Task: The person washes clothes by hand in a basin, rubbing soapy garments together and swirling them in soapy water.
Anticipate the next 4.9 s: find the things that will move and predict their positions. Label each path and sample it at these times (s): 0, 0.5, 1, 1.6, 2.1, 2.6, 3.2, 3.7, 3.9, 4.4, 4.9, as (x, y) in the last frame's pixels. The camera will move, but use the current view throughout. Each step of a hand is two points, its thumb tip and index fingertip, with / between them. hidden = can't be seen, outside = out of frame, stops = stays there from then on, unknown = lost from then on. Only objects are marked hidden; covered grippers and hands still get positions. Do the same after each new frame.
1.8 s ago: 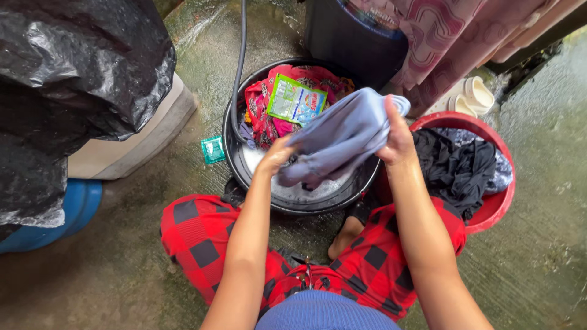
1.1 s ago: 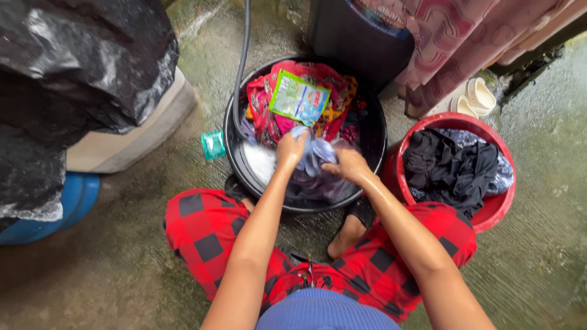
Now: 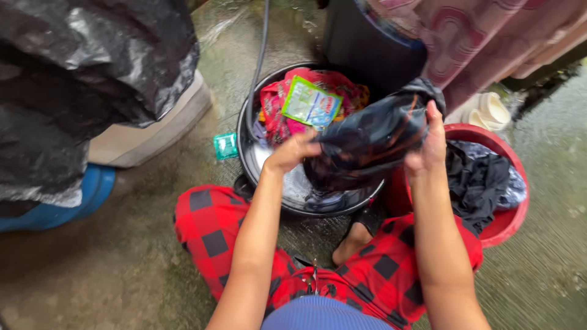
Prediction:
light blue and black garment: (367, 142) (325, 166) (323, 171) (335, 146) (322, 161) (321, 171) (352, 146) (317, 164) (319, 170) (332, 149) (341, 161)
left hand: (318, 143)/(324, 138) (321, 119)/(318, 128) (337, 152)/(330, 134) (329, 129)/(335, 113) (313, 128)/(308, 136) (334, 152)/(328, 139) (320, 151)/(327, 131) (335, 126)/(336, 131) (372, 167)/(363, 170) (321, 148)/(315, 139) (332, 142)/(333, 142)
right hand: (431, 102)/(407, 99) (320, 152)/(312, 152) (324, 152)/(319, 150) (368, 112)/(350, 120) (324, 151)/(325, 156) (326, 153)/(322, 153) (425, 100)/(392, 94) (333, 140)/(317, 147) (345, 141)/(330, 145) (352, 120)/(336, 122) (352, 147)/(359, 134)

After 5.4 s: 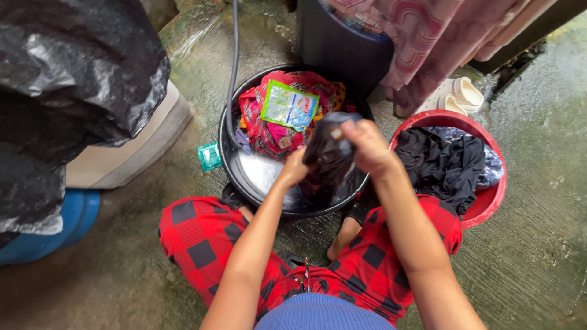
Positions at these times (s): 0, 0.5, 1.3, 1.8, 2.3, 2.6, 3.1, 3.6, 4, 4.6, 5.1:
light blue and black garment: (328, 158) (306, 165) (309, 169) (321, 152) (313, 171) (290, 187) (301, 205) (296, 199) (318, 153) (317, 179) (304, 162)
left hand: (321, 165)/(319, 151) (366, 166)/(350, 155) (315, 158)/(307, 143) (298, 138)/(303, 134) (317, 132)/(309, 144) (273, 176)/(254, 169) (283, 192)/(278, 187) (298, 196)/(282, 164) (295, 161)/(299, 155) (340, 128)/(331, 141) (297, 128)/(285, 116)
right hand: (348, 126)/(334, 132) (333, 138)/(312, 146) (313, 155)/(304, 149) (367, 109)/(356, 117) (320, 154)/(314, 159) (303, 182)/(298, 170) (290, 204)/(289, 187) (289, 180)/(296, 187) (349, 105)/(333, 117) (327, 128)/(311, 138) (318, 128)/(305, 134)

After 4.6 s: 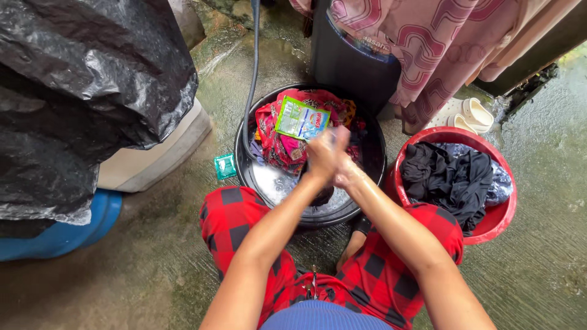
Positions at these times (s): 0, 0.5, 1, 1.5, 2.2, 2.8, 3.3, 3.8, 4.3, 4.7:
light blue and black garment: (323, 182) (311, 165) (325, 154) (319, 162) (324, 157) (321, 163) (316, 164) (321, 160) (329, 153) (333, 148)
left hand: (345, 133)/(336, 145) (305, 133)/(295, 123) (323, 125)/(328, 116) (304, 128)/(301, 139) (290, 152)/(286, 149) (300, 146)/(298, 138) (363, 156)/(355, 152) (311, 139)/(306, 131) (324, 156)/(315, 122) (320, 148)/(326, 132)
right hand: (333, 135)/(318, 144) (325, 134)/(313, 139) (352, 111)/(333, 128) (327, 134)/(322, 139) (354, 133)/(348, 124) (339, 136)/(333, 136) (330, 136)/(319, 148) (348, 136)/(355, 129) (346, 123)/(332, 128) (374, 109)/(345, 114)

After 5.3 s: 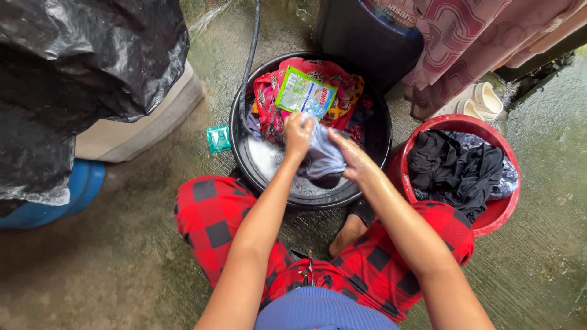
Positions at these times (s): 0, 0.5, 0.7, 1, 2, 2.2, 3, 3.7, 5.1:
light blue and black garment: (323, 154) (329, 144) (350, 130) (329, 143) (343, 120) (348, 114) (323, 155) (345, 137) (346, 131)
left hand: (312, 117)/(308, 117) (322, 142)/(325, 115) (315, 137)/(324, 125) (378, 150)/(368, 137) (347, 109)/(354, 102) (361, 105)/(367, 96) (366, 136)/(351, 132) (323, 156)/(329, 142) (370, 107)/(354, 106)
right hand: (332, 130)/(321, 136) (337, 123)/(332, 121) (399, 102)/(370, 98) (353, 114)/(326, 124) (316, 150)/(321, 130) (311, 145)/(318, 132) (344, 123)/(328, 127) (382, 115)/(354, 111) (318, 160)/(316, 139)

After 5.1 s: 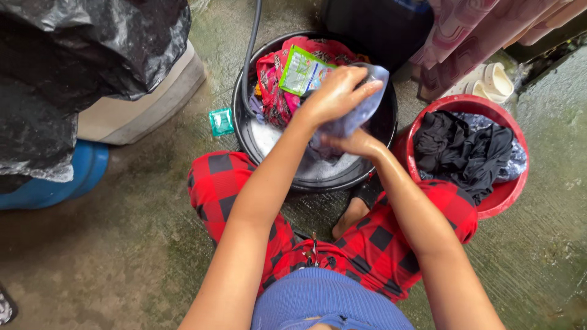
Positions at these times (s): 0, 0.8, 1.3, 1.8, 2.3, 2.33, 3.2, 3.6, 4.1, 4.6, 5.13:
light blue and black garment: (353, 110) (329, 128) (334, 141) (341, 114) (325, 124) (326, 125) (335, 107) (367, 117) (324, 141) (303, 167) (306, 178)
left hand: (378, 84)/(362, 83) (378, 127)/(365, 119) (334, 101)/(329, 100) (341, 123)/(342, 76) (396, 152)/(382, 127) (393, 150)/(380, 128) (339, 94)/(338, 73) (329, 114)/(334, 94) (341, 108)/(337, 116) (309, 176)/(299, 149) (305, 169)/(295, 155)
right hand: (323, 140)/(322, 118) (361, 104)/(340, 105) (342, 115)/(332, 117) (346, 117)/(337, 104) (360, 98)/(331, 106) (360, 99)/(333, 106) (351, 97)/(341, 93) (422, 91)/(406, 81) (332, 124)/(326, 129) (304, 177)/(317, 170) (300, 172)/(314, 181)

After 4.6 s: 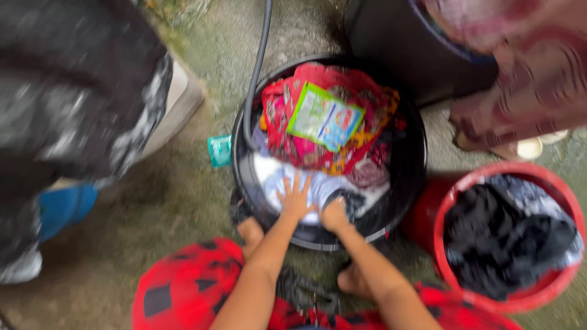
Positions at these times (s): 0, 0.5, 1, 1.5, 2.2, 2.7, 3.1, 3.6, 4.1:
light blue and black garment: (312, 194) (314, 208) (322, 183) (348, 178) (355, 193) (355, 181) (371, 189) (355, 200) (364, 199)
left hand: (318, 208)/(308, 176) (313, 200)/(303, 180) (314, 183)/(315, 165) (410, 217)/(402, 192) (334, 151)/(322, 144) (337, 150)/(342, 137) (354, 192)/(359, 146) (426, 234)/(419, 217) (366, 176)/(360, 159)
right hand: (312, 206)/(328, 195) (307, 199)/(323, 206) (326, 176)/(320, 173) (386, 156)/(389, 147) (369, 170)/(359, 173) (396, 173)/(384, 160) (403, 192)/(392, 157) (382, 155)/(356, 156) (395, 152)/(363, 153)

